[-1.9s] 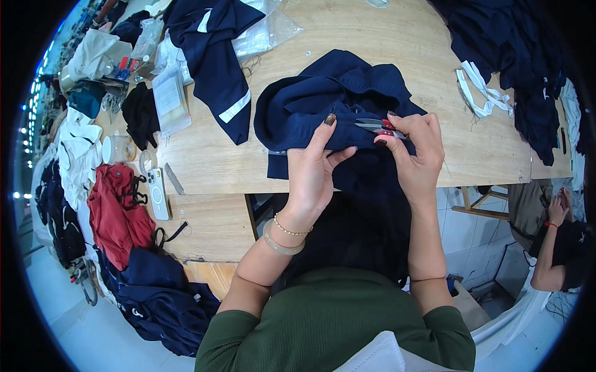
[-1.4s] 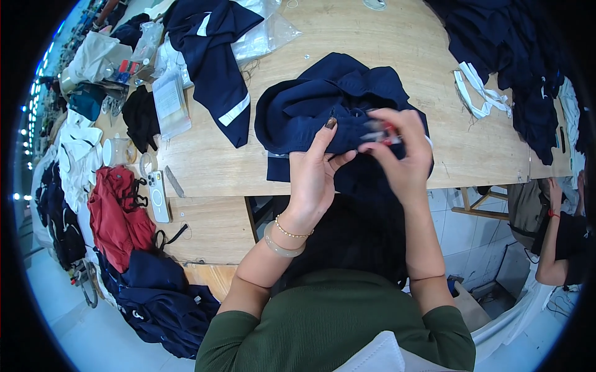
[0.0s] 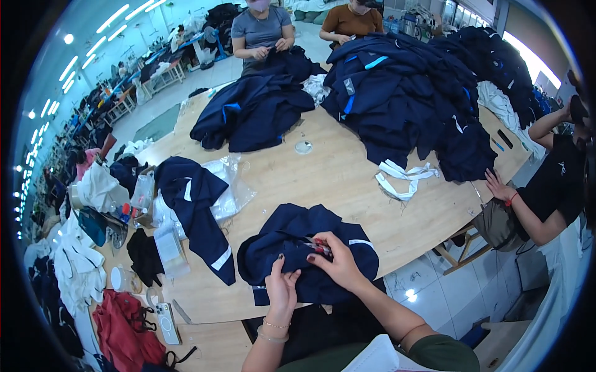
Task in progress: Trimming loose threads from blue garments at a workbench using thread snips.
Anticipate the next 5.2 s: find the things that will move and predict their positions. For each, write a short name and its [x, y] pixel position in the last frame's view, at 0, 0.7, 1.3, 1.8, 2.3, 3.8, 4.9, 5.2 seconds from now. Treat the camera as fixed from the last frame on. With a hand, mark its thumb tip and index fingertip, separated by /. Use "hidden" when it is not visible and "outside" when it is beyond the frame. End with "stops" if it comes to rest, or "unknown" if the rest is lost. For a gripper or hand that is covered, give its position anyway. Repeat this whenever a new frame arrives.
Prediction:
navy blue garment: [307, 253] [311, 249] [316, 247] [308, 248] [306, 249] [296, 250] stops
red-handled thread snips: [319, 246] [346, 265] [311, 270] [306, 261] [340, 251] [321, 260] [316, 264] [322, 264]
left hand: [281, 258]/[286, 255] [281, 265]/[287, 262] [283, 267]/[288, 264] [285, 268]/[291, 265] [290, 264]/[297, 261] [289, 270]/[297, 266] stops
right hand: [312, 255]/[313, 244] [331, 260]/[333, 259] [308, 269]/[301, 260] [308, 260]/[305, 257] [327, 255]/[333, 246] [321, 265]/[323, 254] [317, 268]/[318, 257] [315, 269]/[309, 255]

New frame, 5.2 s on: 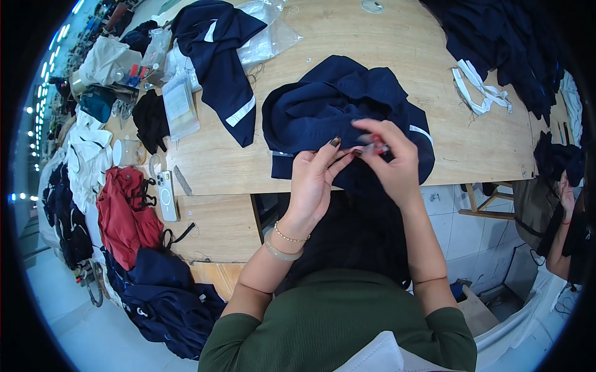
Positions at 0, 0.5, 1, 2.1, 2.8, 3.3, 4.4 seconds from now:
red-handled thread snips: [374, 145] [403, 133] [430, 127] [383, 138] [380, 138] [374, 139] [385, 125]
left hand: [331, 142]/[343, 139] [337, 139]/[349, 139] [334, 138]/[346, 138] [334, 137]/[347, 139] [334, 140]/[347, 142] [334, 138]/[346, 140] [310, 135]/[323, 135]
right hand: [363, 149]/[361, 127] [377, 128]/[375, 127] [405, 121]/[403, 117] [377, 146]/[389, 134] [373, 147]/[385, 130] [370, 145]/[382, 132] [368, 126]/[373, 119]

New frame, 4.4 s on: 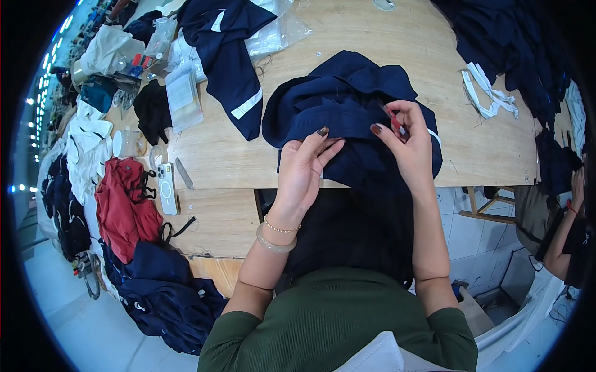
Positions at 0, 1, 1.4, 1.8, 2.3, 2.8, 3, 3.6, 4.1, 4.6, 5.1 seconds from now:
red-handled thread snips: [396, 124] [381, 136] [382, 137] [377, 138] [362, 165] [347, 193] [341, 205] [401, 173] [398, 134] [391, 144] [393, 137]
left hand: [320, 131]/[334, 131] [327, 133]/[340, 134] [329, 132]/[342, 131] [331, 132]/[344, 132] [335, 133]/[349, 132] [320, 132]/[331, 135] [324, 135]/[335, 140] [335, 135]/[346, 140] [341, 142]/[352, 140] stops
right hand: [379, 125]/[385, 117] [375, 143]/[386, 130] [375, 144]/[387, 130] [375, 144]/[385, 129] [387, 114]/[382, 111] [379, 207]/[362, 189] [372, 181]/[350, 168] [372, 165]/[376, 144] [375, 133]/[376, 131] [385, 152]/[398, 138] [386, 140]/[398, 127]

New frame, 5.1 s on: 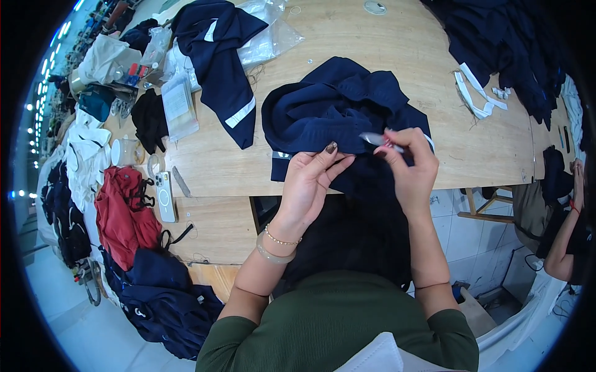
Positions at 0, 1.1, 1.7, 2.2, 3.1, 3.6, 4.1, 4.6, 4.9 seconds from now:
navy blue garment: [345, 120] [344, 129] [343, 129] [337, 136] [352, 138] [352, 138] [352, 138] [343, 136] [343, 135]
red-handled thread snips: [383, 142] [430, 137] [433, 100] [444, 97] [405, 33] [469, 118] [455, 122] [425, 130] [415, 140]
bunch of white fabric strips: hidden hidden hidden outside [455, 52] [499, 117] [522, 122] [511, 104] [511, 104]
left hand: [330, 146]/[341, 147] [301, 172]/[308, 180] [255, 119]/[260, 116] [201, 123]/[209, 114] [254, 129]/[257, 124] [236, 158]/[237, 149] [270, 154]/[272, 145] [348, 138]/[347, 126] [342, 128]/[344, 121]
right hand: [376, 146]/[388, 132] [413, 131]/[416, 124] [415, 106]/[414, 98] [439, 107]/[434, 99] [412, 36]/[403, 21] [478, 118]/[473, 100] [514, 124]/[514, 110] [403, 137]/[398, 128] [411, 137]/[401, 137]

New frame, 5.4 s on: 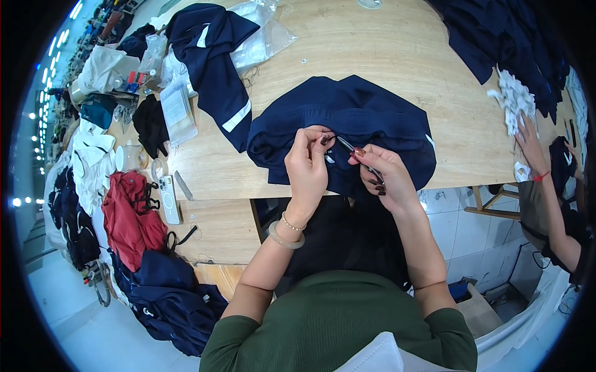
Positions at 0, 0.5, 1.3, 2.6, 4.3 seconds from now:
red-handled thread snips: [358, 155] [353, 151] [369, 145] [449, 130] [388, 138]
left hand: [321, 135]/[324, 138] [321, 138]/[324, 139] [339, 113]/[335, 109] [359, 153]/[365, 147] [357, 105]/[358, 109]
right hand: [360, 152]/[357, 163] [353, 147]/[349, 158] [363, 151]/[373, 155] [441, 136]/[445, 135] [383, 139]/[392, 133]

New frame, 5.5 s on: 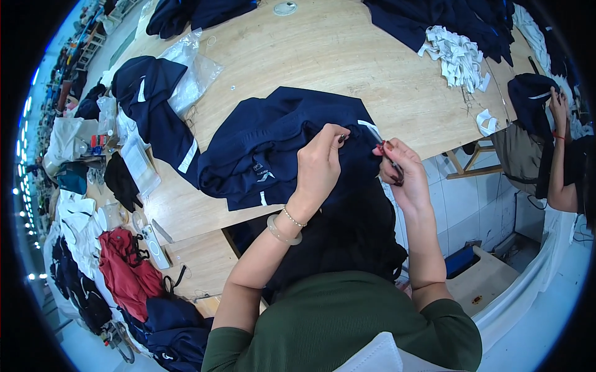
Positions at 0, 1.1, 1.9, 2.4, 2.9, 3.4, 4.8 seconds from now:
navy blue garment: [291, 149] [283, 147] [277, 154] [289, 150] [277, 153] [286, 150] [279, 150]
red-handled thread snips: [385, 151] [374, 148] [406, 112] [369, 88] [269, 142] hidden hidden
left hand: [338, 134]/[342, 134] [345, 148]/[349, 144] [201, 190]/[195, 187] [229, 165]/[222, 154] [230, 162]/[226, 159] [215, 154]/[213, 154] [265, 141]/[264, 139]
right hand: [389, 143]/[384, 152] [377, 146]/[373, 154] [383, 121]/[387, 104] [357, 84]/[357, 85] [256, 145]/[246, 134] [388, 72]/[378, 77] [289, 133]/[290, 131]

